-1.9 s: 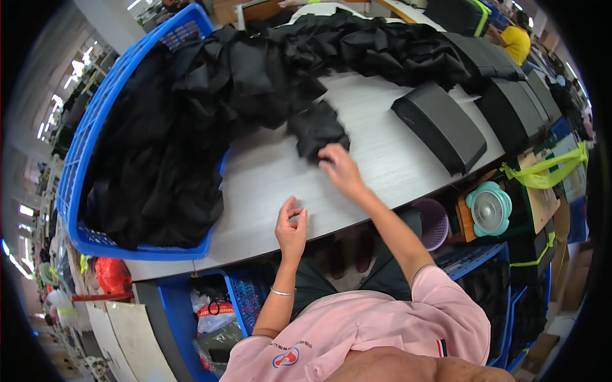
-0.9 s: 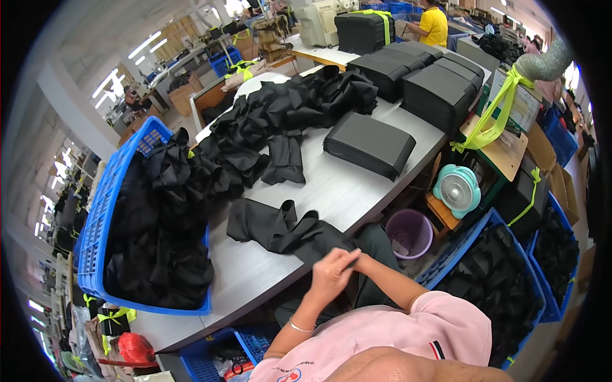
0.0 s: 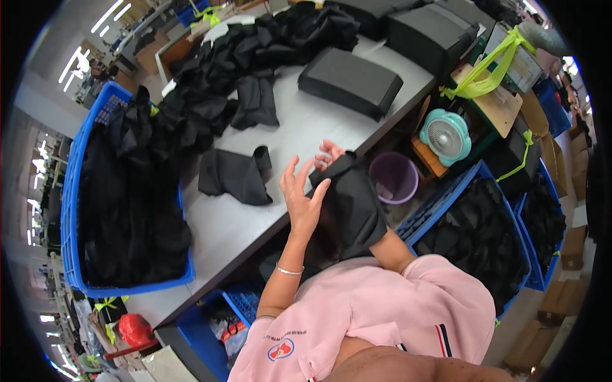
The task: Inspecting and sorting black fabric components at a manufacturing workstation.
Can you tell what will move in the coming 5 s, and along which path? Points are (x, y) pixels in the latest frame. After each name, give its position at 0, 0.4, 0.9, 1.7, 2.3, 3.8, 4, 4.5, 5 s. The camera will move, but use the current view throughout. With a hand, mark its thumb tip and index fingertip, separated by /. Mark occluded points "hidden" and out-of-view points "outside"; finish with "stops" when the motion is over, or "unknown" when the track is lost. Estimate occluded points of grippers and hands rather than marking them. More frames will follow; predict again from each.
black fabric pouch with strap loop: (352, 203) (346, 202) (320, 156) (322, 162) (230, 198) (294, 224) (292, 232) (265, 240) (281, 241)
left hand: (325, 179)/(311, 165) (309, 173)/(310, 173) (323, 208)/(318, 203) (322, 196)/(324, 195) (193, 180)/(201, 183) (302, 224)/(301, 208) (299, 220)/(298, 205) (269, 211)/(266, 197) (287, 207)/(293, 189)
right hand: (337, 150)/(324, 144) (319, 175)/(310, 162) (285, 153)/(282, 153) (281, 185)/(276, 188) (301, 261)/(293, 256) (326, 228)/(324, 227) (324, 204)/(325, 193) (352, 164)/(355, 177) (300, 220)/(295, 204)

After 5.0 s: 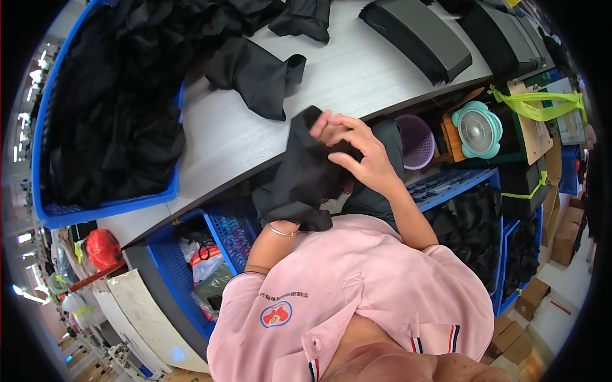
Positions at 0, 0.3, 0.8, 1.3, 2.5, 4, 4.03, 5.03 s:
black fabric pouch with strap loop: (304, 172) (333, 159) (327, 155) (329, 143) (335, 83) (289, 77) (287, 77) (289, 71)
left hand: (326, 134)/(336, 116) (340, 150)/(344, 126) unknown
right hand: (335, 154)/(336, 134) (364, 117)/(362, 113) (352, 148)/(351, 131) (375, 134)/(374, 119) (354, 101)/(353, 90) (336, 82)/(343, 82) (339, 81)/(344, 77) (438, 52)/(430, 36)

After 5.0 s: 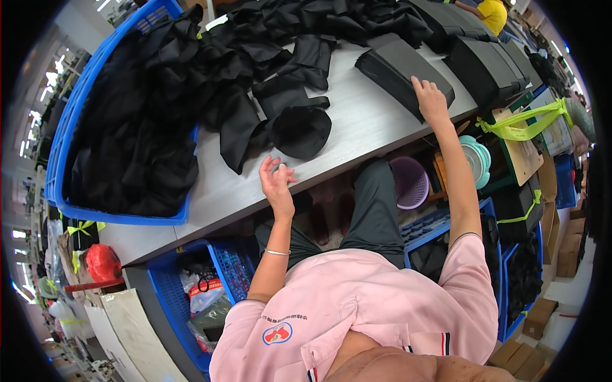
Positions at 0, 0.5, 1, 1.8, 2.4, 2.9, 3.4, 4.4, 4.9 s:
black fabric pouch with strap loop: (294, 117) (294, 117) (294, 117) (294, 117) (311, 125) (345, 133) (345, 139) (341, 133) (330, 138)
flat dark grey insert panel: (411, 71) (356, 156) (353, 191) (330, 187) (338, 183) hidden hidden hidden hidden
left hand: (281, 166)/(271, 157) (342, 178)/(366, 179) (360, 188)/(370, 186) (337, 189)/(334, 181) (316, 164)/(329, 150) (334, 201)/(315, 162) (331, 198)/(332, 163) (320, 191)/(328, 185) (338, 198)/(342, 194)
right hand: (422, 92)/(415, 78) (367, 199)/(366, 191) (373, 212)/(374, 207) (341, 213)/(343, 188) (335, 170)/(334, 155) (356, 148)/(345, 142) (360, 156)/(345, 147) (330, 177)/(326, 159) (318, 185)/(320, 177)

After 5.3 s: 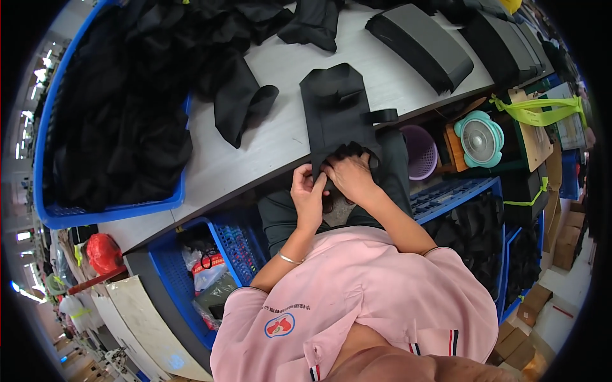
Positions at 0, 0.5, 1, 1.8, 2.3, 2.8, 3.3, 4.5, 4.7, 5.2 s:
black fabric pouch with strap loop: (338, 117) (335, 146) (378, 182) hidden hidden hidden hidden hidden hidden hidden
black fabric pouch with strap loop: (240, 103) (240, 103) (240, 103) (240, 103) (246, 93) (317, 122) (335, 132) (348, 193) (355, 206) (291, 192)
left hand: (323, 175)/(316, 167) (317, 164)/(319, 164) (347, 164)/(356, 164) (328, 164)/(333, 156) (242, 122)/(240, 115) (354, 180)/(357, 168) (308, 132)/(313, 131) (324, 179)/(342, 172) (353, 230)/(368, 213) (270, 135)/(298, 135)
right hand: (325, 168)/(329, 163) (339, 209)/(338, 203) (410, 182)/(403, 175) (425, 243)/(441, 239) (420, 191)/(422, 192) (315, 127)/(312, 111) (318, 120)/(315, 120) (335, 151)/(333, 147) (297, 197)/(298, 196) (334, 167)/(340, 153)

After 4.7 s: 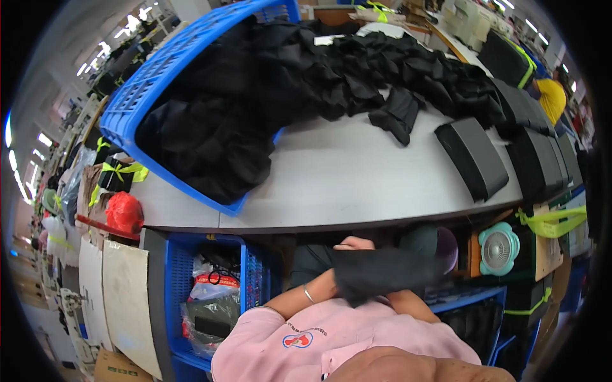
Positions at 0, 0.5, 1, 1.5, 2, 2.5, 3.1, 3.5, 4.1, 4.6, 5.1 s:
black fabric pouch with strap loop: (384, 273) (346, 242) (356, 251) (368, 250) (354, 236) (361, 195) (368, 188) (383, 185) (379, 183) (377, 174) (359, 166)
left hand: (376, 291)/(393, 281) (344, 192)/(366, 200) (362, 208)/(376, 217) (367, 242)/(374, 245) (367, 234)/(375, 217) (346, 209)/(353, 205) (343, 193)/(342, 183) (372, 199)/(376, 195) (366, 208)/(364, 197) (365, 201)/(356, 190) (362, 200)/(348, 177)
right hand: (338, 251)/(338, 251) (382, 235)/(390, 226) (392, 230)/(397, 219) (416, 201)/(406, 200) (387, 229)/(388, 209) (412, 180)/(412, 176) (366, 210)/(366, 202) (381, 199)/(382, 193) (391, 198)/(383, 191) (398, 194)/(405, 186) (381, 186)/(377, 181)

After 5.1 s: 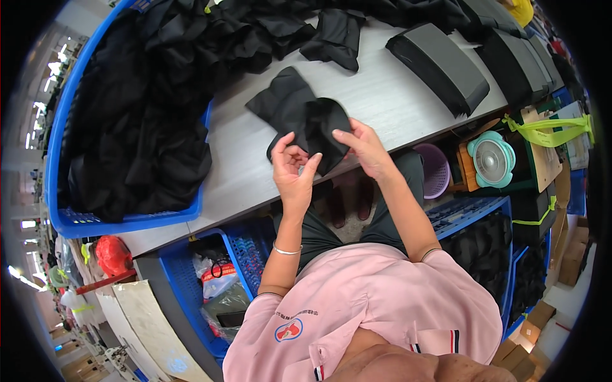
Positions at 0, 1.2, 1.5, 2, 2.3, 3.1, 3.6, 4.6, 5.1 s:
black fabric pouch with strap loop: (301, 119) (311, 119) (311, 119) (311, 119) (311, 119) (345, 129) (366, 131) (359, 137) (345, 130)
flat dark grey insert panel: (446, 65) (443, 67) (380, 158) (367, 192) (345, 195) hidden hidden hidden hidden
left hand: (319, 156)/(293, 135) (340, 180)/(340, 167) (370, 184)/(389, 186) (379, 193)/(384, 177) (320, 187)/(310, 171) (363, 196)/(382, 188) (361, 191)/(345, 160) (354, 200)/(356, 168) (322, 187)/(320, 169)
right hand: (336, 132)/(332, 127) (434, 97)/(439, 101) (380, 203)/(385, 200) (396, 210)/(404, 199) (370, 217)/(365, 199) (347, 173)/(349, 171) (385, 141)/(370, 133) (381, 150)/(365, 142) (349, 171)/(344, 156)

